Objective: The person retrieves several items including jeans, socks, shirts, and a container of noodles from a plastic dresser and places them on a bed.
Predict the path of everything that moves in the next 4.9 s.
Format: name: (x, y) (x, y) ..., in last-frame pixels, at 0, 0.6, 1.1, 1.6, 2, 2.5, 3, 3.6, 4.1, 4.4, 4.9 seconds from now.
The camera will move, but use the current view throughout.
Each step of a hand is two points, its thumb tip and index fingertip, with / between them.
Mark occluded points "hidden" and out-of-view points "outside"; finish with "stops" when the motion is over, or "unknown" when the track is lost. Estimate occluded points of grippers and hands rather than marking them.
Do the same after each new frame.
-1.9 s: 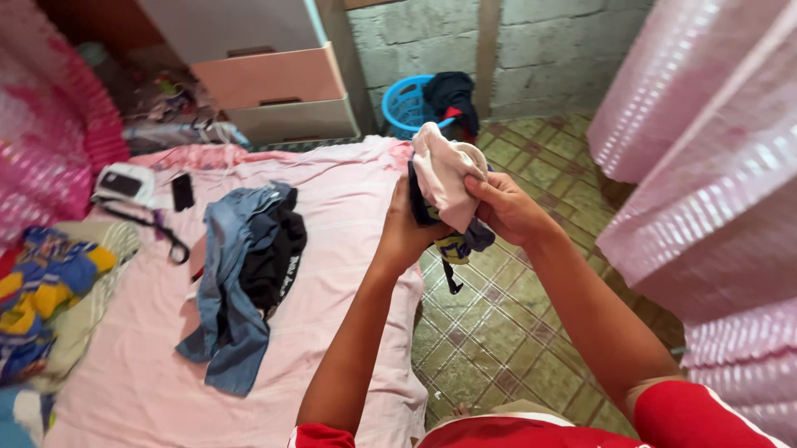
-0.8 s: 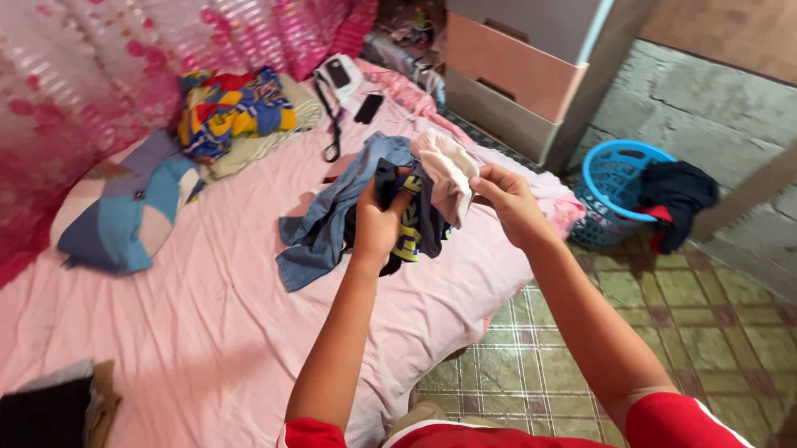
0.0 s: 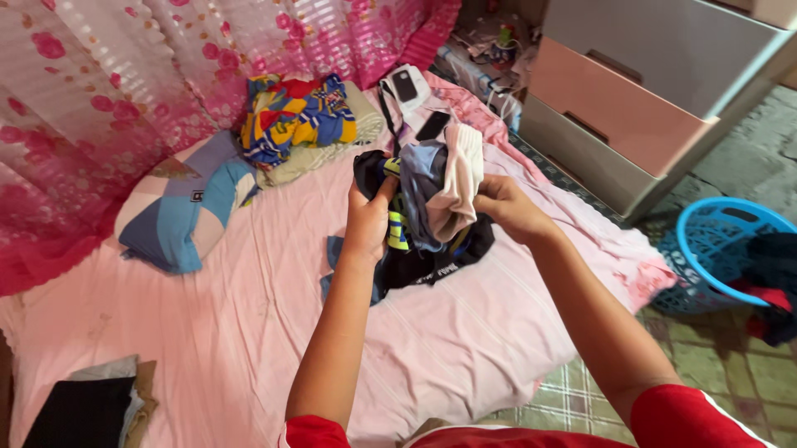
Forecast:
bundle of blue neon-print garment and pale sock: (423, 197) (429, 129) (440, 168) (440, 168) (440, 168) (440, 168) (440, 168) hidden hidden hidden hidden
left hand: (395, 178)/(389, 160) (390, 111)/(382, 91) (381, 88)/(362, 54) (350, 132)/(325, 103) (324, 190)/(300, 172) (295, 366)/(278, 354) outside outside unknown
right hand: (467, 205)/(455, 196) (459, 107)/(458, 105) (423, 91)/(415, 65) (382, 116)/(368, 96) (343, 161)/(321, 144) (294, 312)/(265, 305) outside outside outside outside unknown

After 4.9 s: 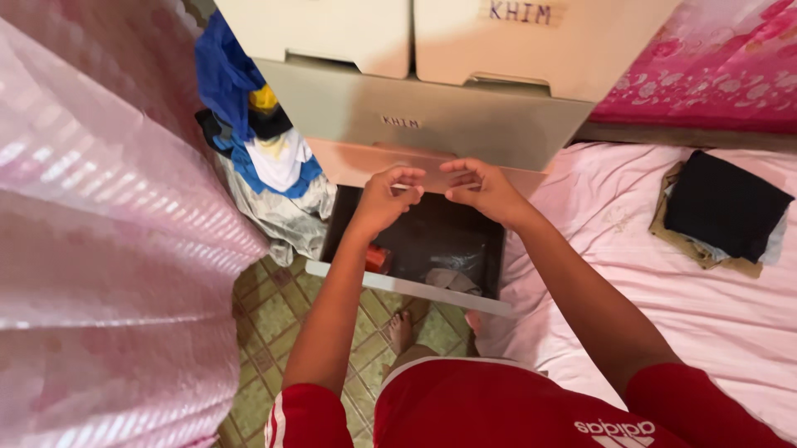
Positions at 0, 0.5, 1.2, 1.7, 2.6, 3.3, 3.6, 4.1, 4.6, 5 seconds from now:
cream-white sock: (452, 281) (452, 281) (452, 281) (452, 281) (452, 281) (466, 273) (468, 273) (460, 266) (456, 259) (429, 232)
left hand: (421, 190)/(423, 176) (416, 166)/(421, 156) (421, 188)/(425, 180) (433, 211)/(436, 205) (442, 248)/(445, 245) (434, 246)/(437, 248) (427, 243)/(430, 243) (411, 238)/(414, 238) (412, 237)/(415, 237) (425, 211)/(421, 221)
right hand: (450, 196)/(444, 170) (436, 177)/(437, 157) (458, 196)/(458, 182) (472, 217)/(474, 205) (478, 270)/(480, 266) (472, 266)/(482, 273) (456, 271)/(473, 275) (442, 257)/(446, 262) (440, 250)/(453, 263) (439, 227)/(432, 226)

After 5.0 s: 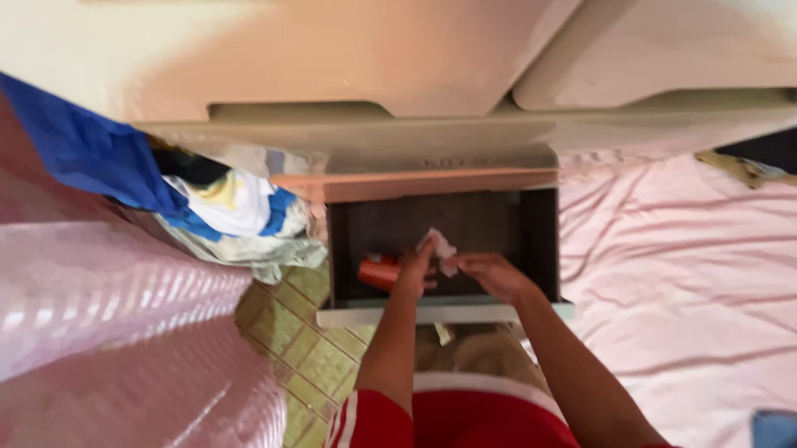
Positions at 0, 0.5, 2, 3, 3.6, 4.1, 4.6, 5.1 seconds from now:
cream-white sock: (441, 250) (442, 250) (264, 334) outside outside hidden hidden hidden
left hand: (435, 237)/(429, 241) (415, 234)/(420, 242) (228, 346)/(263, 307) outside outside outside outside outside
right hand: (464, 266)/(452, 262) (489, 233)/(486, 215) (313, 286)/(315, 292) outside outside outside outside outside

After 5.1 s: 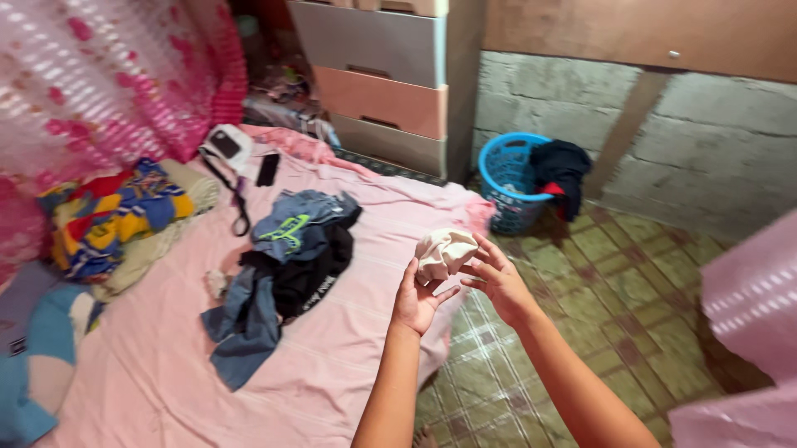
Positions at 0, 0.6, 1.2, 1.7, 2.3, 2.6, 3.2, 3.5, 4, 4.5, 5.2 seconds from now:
cream-white sock: (445, 254) (333, 196) (264, 164) (261, 154) (261, 154) (261, 154) hidden hidden hidden hidden hidden
left hand: (414, 261)/(432, 255) (324, 222)/(343, 215) (259, 202)/(263, 201) (192, 221)/(180, 219) (223, 260)/(210, 260) (218, 357)/(200, 361) outside outside outside outside outside
right hand: (475, 264)/(474, 236) (379, 201)/(371, 192) (306, 167)/(295, 159) (269, 165)/(256, 160) (265, 190)/(250, 193) (234, 265)/(216, 274) outside outside outside outside outside

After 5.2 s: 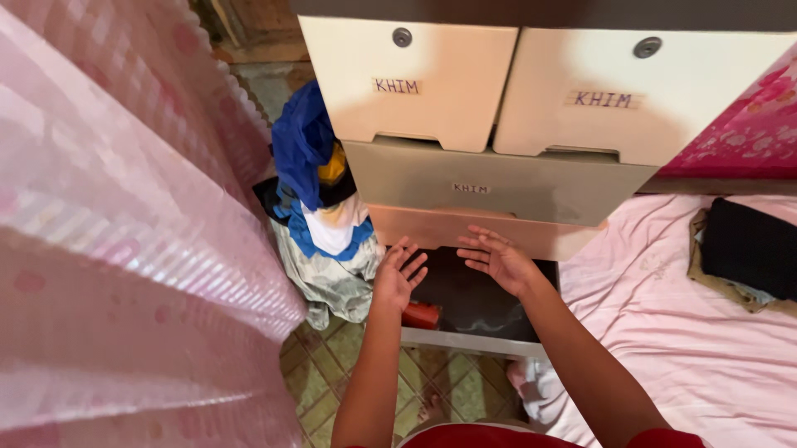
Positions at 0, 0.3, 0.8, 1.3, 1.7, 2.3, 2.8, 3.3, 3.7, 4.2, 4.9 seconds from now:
red instant noodle cup: (421, 315) (421, 315) (421, 315) (421, 315) (421, 315) (435, 313) (433, 317) (433, 304) (439, 268) (463, 223) (594, 128)
left hand: (397, 249)/(404, 239) (397, 233)/(406, 227) (409, 229)/(417, 228) (403, 238)/(412, 238) (417, 272)/(423, 273) (428, 290)/(409, 283) (433, 299)/(413, 288) (432, 309)/(417, 285) (443, 280)/(429, 262) (450, 221)/(440, 187) (494, 105)/(479, 33)
right hand: (482, 236)/(470, 227) (466, 223)/(457, 217) (464, 225)/(455, 221) (453, 241)/(446, 241) (461, 266)/(454, 265) (457, 307)/(454, 301) (444, 308)/(445, 298) (431, 290)/(448, 266) (420, 255)/(418, 234) (448, 213)/(491, 181) (523, 56)/(623, 1)

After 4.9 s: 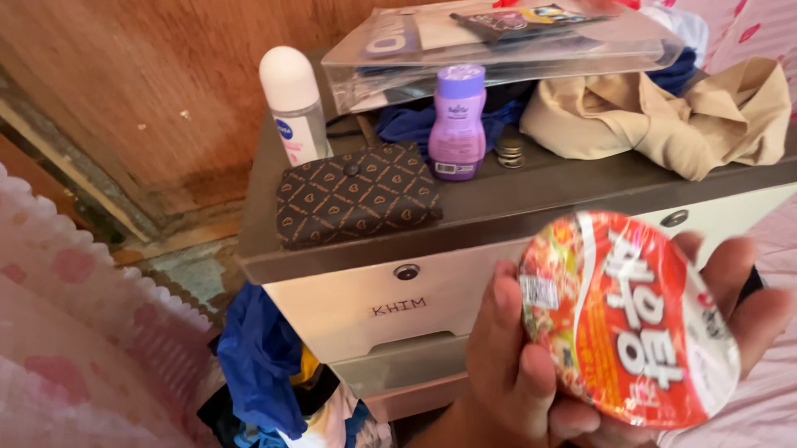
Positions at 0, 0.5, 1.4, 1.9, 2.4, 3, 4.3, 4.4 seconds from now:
red instant noodle cup: (626, 321) (651, 156) (607, 123) (605, 113) (594, 108) (566, 101) (556, 216) (556, 216)
left hand: (573, 435)/(526, 358) (631, 287)/(544, 158) (600, 213)/(514, 115) (614, 202)/(517, 102) (611, 192)/(532, 104) (605, 203)/(582, 135) (453, 434)/(465, 389) (453, 444)/(463, 412)
right hand: (563, 322)/(664, 229) (612, 264)/(736, 146) (658, 208)/(757, 71) (669, 206)/(785, 64) (657, 167)/(772, 48) (618, 175)/(689, 94) (499, 430)/(499, 409) (490, 446)/(483, 419)

